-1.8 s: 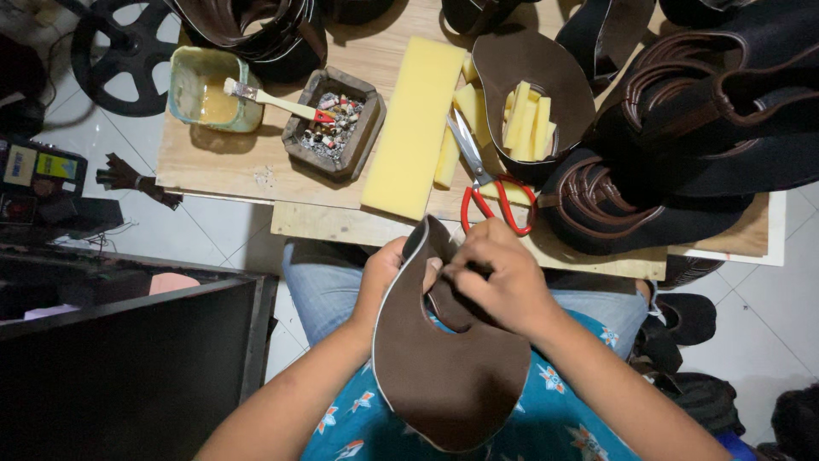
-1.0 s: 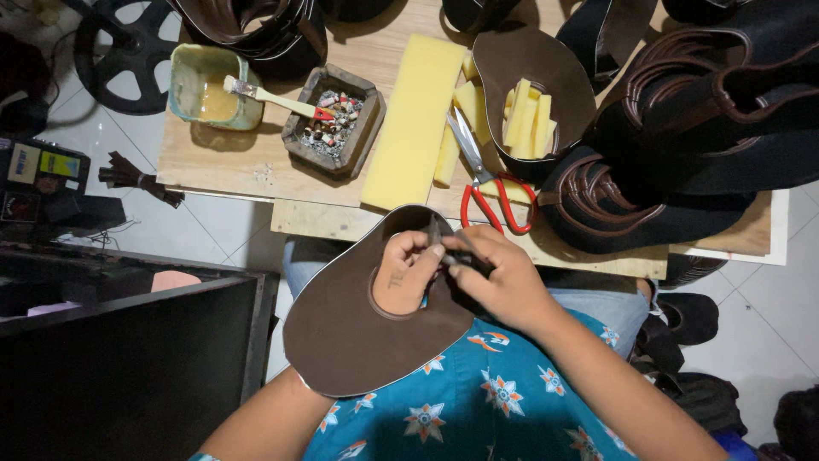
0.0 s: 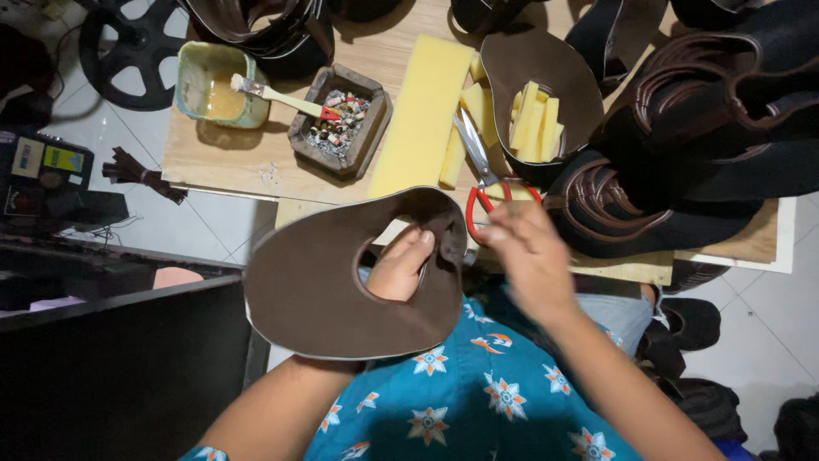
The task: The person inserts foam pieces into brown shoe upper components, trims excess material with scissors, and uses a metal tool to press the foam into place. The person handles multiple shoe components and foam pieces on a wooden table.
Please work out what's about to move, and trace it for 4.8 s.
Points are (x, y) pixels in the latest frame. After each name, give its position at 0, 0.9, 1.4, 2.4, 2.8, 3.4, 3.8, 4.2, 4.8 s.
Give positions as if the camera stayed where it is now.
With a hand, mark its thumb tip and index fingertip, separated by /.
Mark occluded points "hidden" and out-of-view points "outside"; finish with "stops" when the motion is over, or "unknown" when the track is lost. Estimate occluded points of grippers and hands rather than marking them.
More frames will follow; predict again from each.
brown and black shoe upper: (354, 275) (347, 275) (354, 283) (411, 328) (422, 331) (440, 349) (458, 350) (455, 357) (448, 355)
thin metal rod tool: (494, 237) (535, 268) (524, 266) (468, 230) (459, 226) (475, 223) (463, 240) (457, 236) (458, 248)
left hand: (437, 236)/(454, 238) (430, 246)/(447, 244) (439, 248)/(459, 247) (424, 237)/(439, 243) (430, 236)/(448, 238) (436, 245)/(442, 242) (443, 251)/(449, 254) (443, 252)/(456, 254) (437, 268)/(447, 255)
right hand: (492, 236)/(484, 232) (492, 257)/(487, 249) (480, 258)/(475, 246) (458, 273)/(469, 273) (454, 260)/(460, 259) (451, 263)/(469, 244) (458, 268)/(469, 254) (453, 267)/(471, 249) (459, 273)/(472, 257)

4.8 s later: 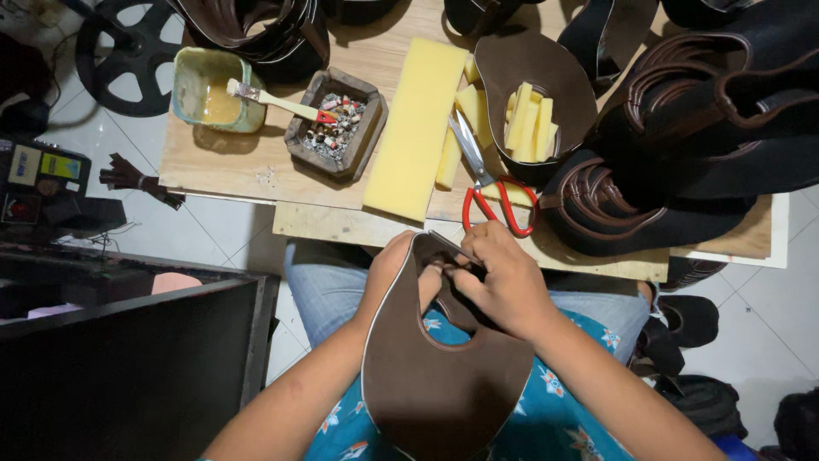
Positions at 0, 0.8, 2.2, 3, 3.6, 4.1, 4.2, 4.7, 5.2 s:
brown and black shoe upper: (445, 356) (375, 306) (511, 307) (441, 353) (452, 356) (471, 364) (472, 364) (453, 346) (359, 290)
thin metal rod tool: (454, 248) (487, 235) (489, 202) (468, 249) (481, 241) (493, 268) (494, 272) (449, 193) (420, 143)
left hand: (433, 269)/(444, 256) (457, 257)/(453, 255) (448, 264)/(449, 238) (447, 251)/(453, 252) (447, 261)/(451, 253) (449, 274)/(451, 267) (451, 275)/(453, 268) (435, 255)/(425, 241) (398, 241)/(398, 215)
right hand: (456, 273)/(469, 258) (476, 259)/(458, 249) (474, 252)/(480, 250) (458, 272)/(478, 265) (468, 260)/(465, 255) (475, 299)/(483, 279) (471, 296)/(481, 268) (468, 286)/(473, 278) (442, 172)/(444, 143)

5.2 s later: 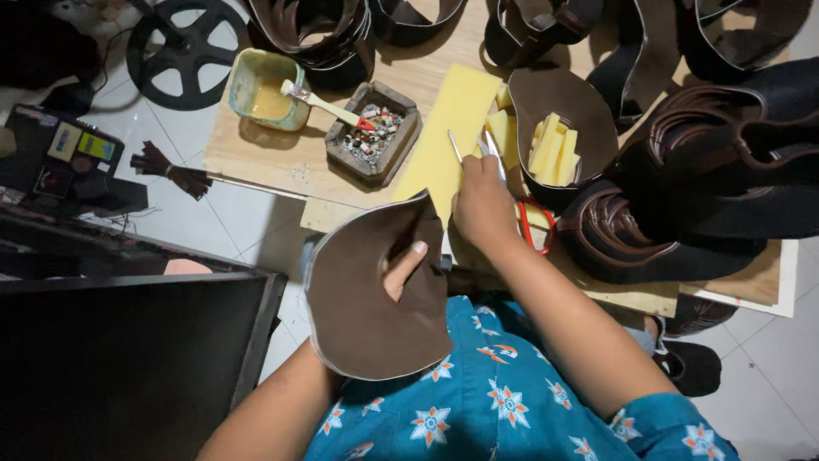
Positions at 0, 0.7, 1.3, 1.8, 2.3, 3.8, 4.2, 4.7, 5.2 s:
brown and black shoe upper: (376, 292) (392, 264) (396, 249) (388, 259) (386, 268) (390, 279) (437, 338) (441, 355) (444, 358)
thin metal rod tool: (459, 156) (487, 176) stops
red-handled scissors: (512, 199) (503, 201) (526, 223) (498, 303) (498, 311) (482, 208) (470, 187) stops
left hand: (419, 249)/(421, 226) (409, 226)/(408, 212) (397, 229)/(399, 213) (406, 245)/(412, 223) (409, 253)/(418, 232) (383, 226)/(373, 224) (408, 245)/(413, 235) (427, 251)/(430, 249) (435, 258)/(436, 257)
right hand: (464, 191)/(468, 164) (506, 241)/(526, 213) (539, 274)/(546, 241) (519, 348)/(507, 323) (519, 349)/(527, 342) (486, 247)/(500, 225) (465, 228)/(474, 215) (443, 283)/(442, 269) (454, 270)/(462, 255)

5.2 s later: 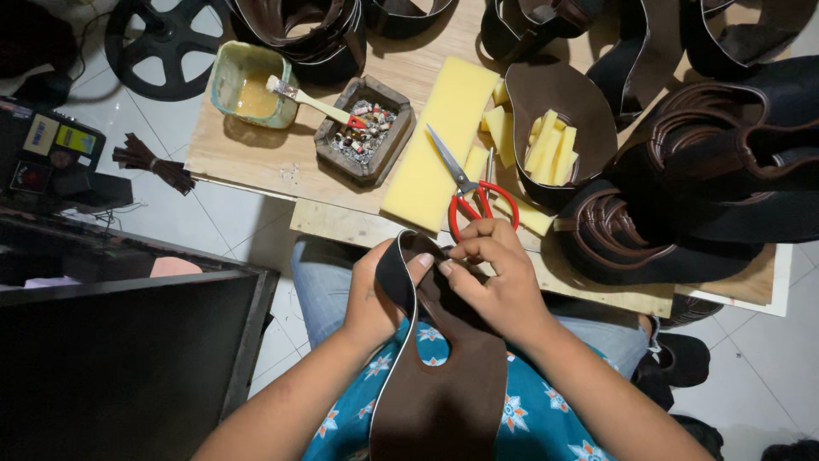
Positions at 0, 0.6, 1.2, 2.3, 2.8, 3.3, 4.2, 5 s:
brown and black shoe upper: (439, 361) (453, 356) (448, 362) (427, 360) (463, 346) (524, 204) (553, 169) (524, 135)
left hand: (429, 259)/(430, 258) (424, 265)/(425, 255) (443, 281)/(442, 254) (434, 255)/(426, 251) (441, 262)/(453, 244) (460, 206)/(461, 181) (435, 207)/(434, 180) (444, 243)/(438, 180)
right hand: (448, 272)/(457, 256) (452, 288)/(463, 271) (455, 274)/(474, 266) (451, 287)/(457, 283) (467, 264)/(464, 252) (482, 200)/(470, 193) (491, 202)/(482, 199) (495, 212)/(488, 204)

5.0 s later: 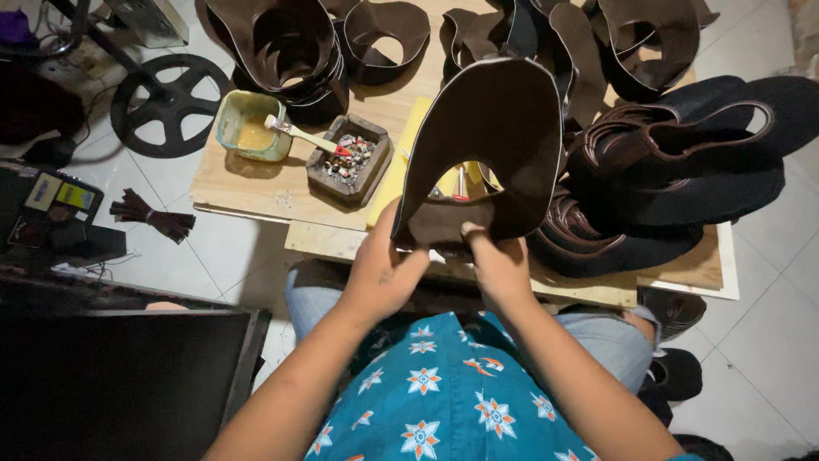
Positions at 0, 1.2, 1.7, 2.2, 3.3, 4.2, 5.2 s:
brown and black shoe upper: (480, 154) (530, 178) (481, 98) (263, 0) (252, 21) stops
second brown and black shoe upper: hidden outside outside outside outside outside (379, 222)
left hand: (423, 253)/(414, 199) (471, 329)/(475, 299) (425, 196)/(396, 148) (279, 49)/(193, 25) (388, 218)/(385, 221) (396, 236)/(389, 233) (370, 233)/(368, 210)
right hand: (467, 227)/(461, 221) (507, 288)/(500, 273) (476, 281)/(474, 243) (493, 313)/(491, 290) outside (516, 24)/(514, 13) (484, 235)/(466, 221)

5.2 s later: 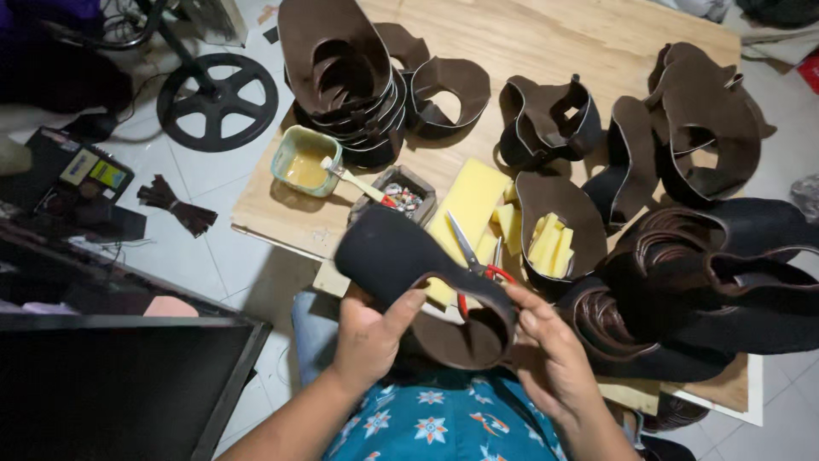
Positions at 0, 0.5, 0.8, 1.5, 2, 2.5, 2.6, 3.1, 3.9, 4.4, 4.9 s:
red-handled scissors: (476, 266) (476, 266) (476, 266) (476, 266) (476, 266) (476, 266) (476, 266) (474, 267) (562, 274) (474, 359) (443, 404)
second brown and black shoe upper: (429, 288) (434, 306) (440, 319) (441, 311) (438, 310) (417, 359) (428, 358) (399, 315) (476, 319) (466, 304) (402, 217)
left hand: (418, 297)/(418, 271) (420, 306)/(417, 276) (412, 329)/(421, 284) (385, 289)/(395, 291) (384, 293)/(394, 293) (357, 267)/(422, 279) (372, 271)/(413, 271) (340, 291)/(350, 222) (447, 392)/(432, 313) (427, 367)/(418, 312) (390, 325)/(393, 272)
right hand: (527, 315)/(507, 293) (500, 348)/(497, 311) (477, 354)/(477, 317) (460, 321)/(463, 302) (458, 321)/(464, 308) (457, 337)/(464, 303) (470, 321)/(464, 284) (479, 304)/(492, 276) (524, 336)/(539, 289) (480, 385)/(500, 328) (464, 430)/(465, 389)

